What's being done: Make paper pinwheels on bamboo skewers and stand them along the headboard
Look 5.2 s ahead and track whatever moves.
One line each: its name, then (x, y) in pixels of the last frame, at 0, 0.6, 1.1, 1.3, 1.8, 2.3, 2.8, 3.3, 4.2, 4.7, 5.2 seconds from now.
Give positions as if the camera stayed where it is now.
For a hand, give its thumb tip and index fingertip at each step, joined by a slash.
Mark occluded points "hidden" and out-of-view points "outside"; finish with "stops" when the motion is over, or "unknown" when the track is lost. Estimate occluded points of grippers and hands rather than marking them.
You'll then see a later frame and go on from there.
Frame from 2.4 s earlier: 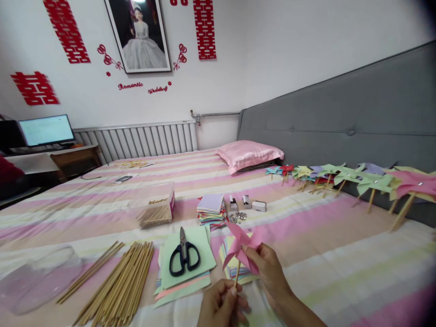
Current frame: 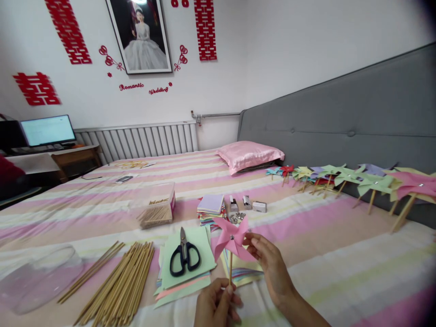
pink paper pinwheel on a bamboo skewer: (232, 239) (232, 239) (234, 237) (236, 238) (235, 239) (235, 238) (235, 237) (234, 238) (243, 246) stops
left hand: (235, 283)/(237, 292) (234, 283)/(236, 291) (235, 283)/(235, 293) (235, 282)/(233, 292) (235, 284)/(231, 295) (235, 283)/(230, 295) (234, 282)/(233, 293) (235, 282)/(236, 293) (238, 287)/(240, 304) stops
right hand: (253, 239)/(246, 236) (253, 238)/(246, 238) (253, 239)/(246, 238) (254, 237)/(248, 238) (253, 239)/(248, 242) (253, 240)/(247, 241) (252, 239)/(245, 241) (251, 240)/(245, 240) (245, 243)/(245, 248) (245, 245)/(244, 247) unknown

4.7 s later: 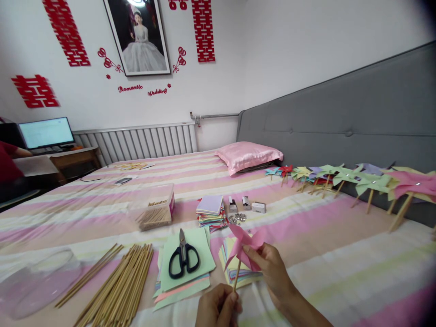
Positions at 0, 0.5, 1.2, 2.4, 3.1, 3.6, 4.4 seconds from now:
pink paper pinwheel on a bamboo skewer: (243, 248) (242, 248) (229, 239) (235, 242) (230, 239) (231, 240) (242, 247)
left hand: (237, 288)/(239, 306) (237, 290)/(239, 308) (231, 283)/(235, 295) (230, 286)/(234, 299) (230, 284)/(234, 296) (232, 285)/(234, 296) (237, 290)/(237, 304)

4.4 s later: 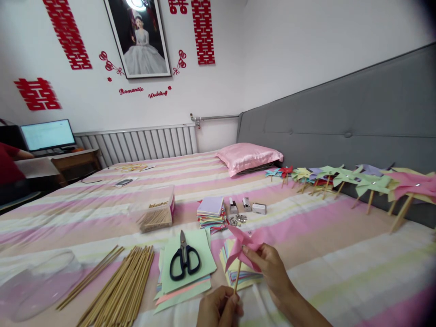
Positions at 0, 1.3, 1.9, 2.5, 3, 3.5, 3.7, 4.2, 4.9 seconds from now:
pink paper pinwheel on a bamboo skewer: (243, 248) (232, 240) stops
left hand: (238, 291)/(238, 306) (233, 286)/(236, 299) stops
right hand: (243, 246)/(243, 250) (251, 239)/(243, 244) stops

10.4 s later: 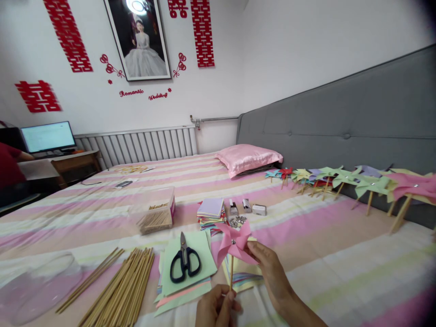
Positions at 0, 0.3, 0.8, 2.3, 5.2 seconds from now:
pink paper pinwheel on a bamboo skewer: (233, 243) (233, 243) (233, 243) (232, 242) outside
right hand: (249, 241)/(242, 247) (249, 242)/(242, 247) (249, 241)/(242, 248) (247, 243)/(241, 250) (429, 222)/(432, 221)

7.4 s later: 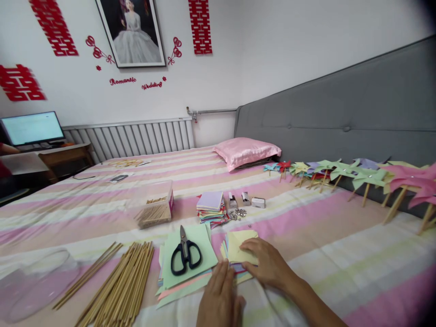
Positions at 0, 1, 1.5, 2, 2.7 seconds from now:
yellow paper square with diagonal cuts: (242, 246) (244, 245) (252, 222) (275, 211) (237, 248)
left hand: (238, 295)/(234, 269) (247, 298)/(242, 268) (248, 298)/(241, 269) (247, 297)/(241, 269) (217, 269)/(223, 256)
right hand: (246, 263)/(241, 249) (249, 244)/(247, 256) (263, 225)/(258, 224) (288, 217)/(288, 212) (248, 238)/(242, 233)

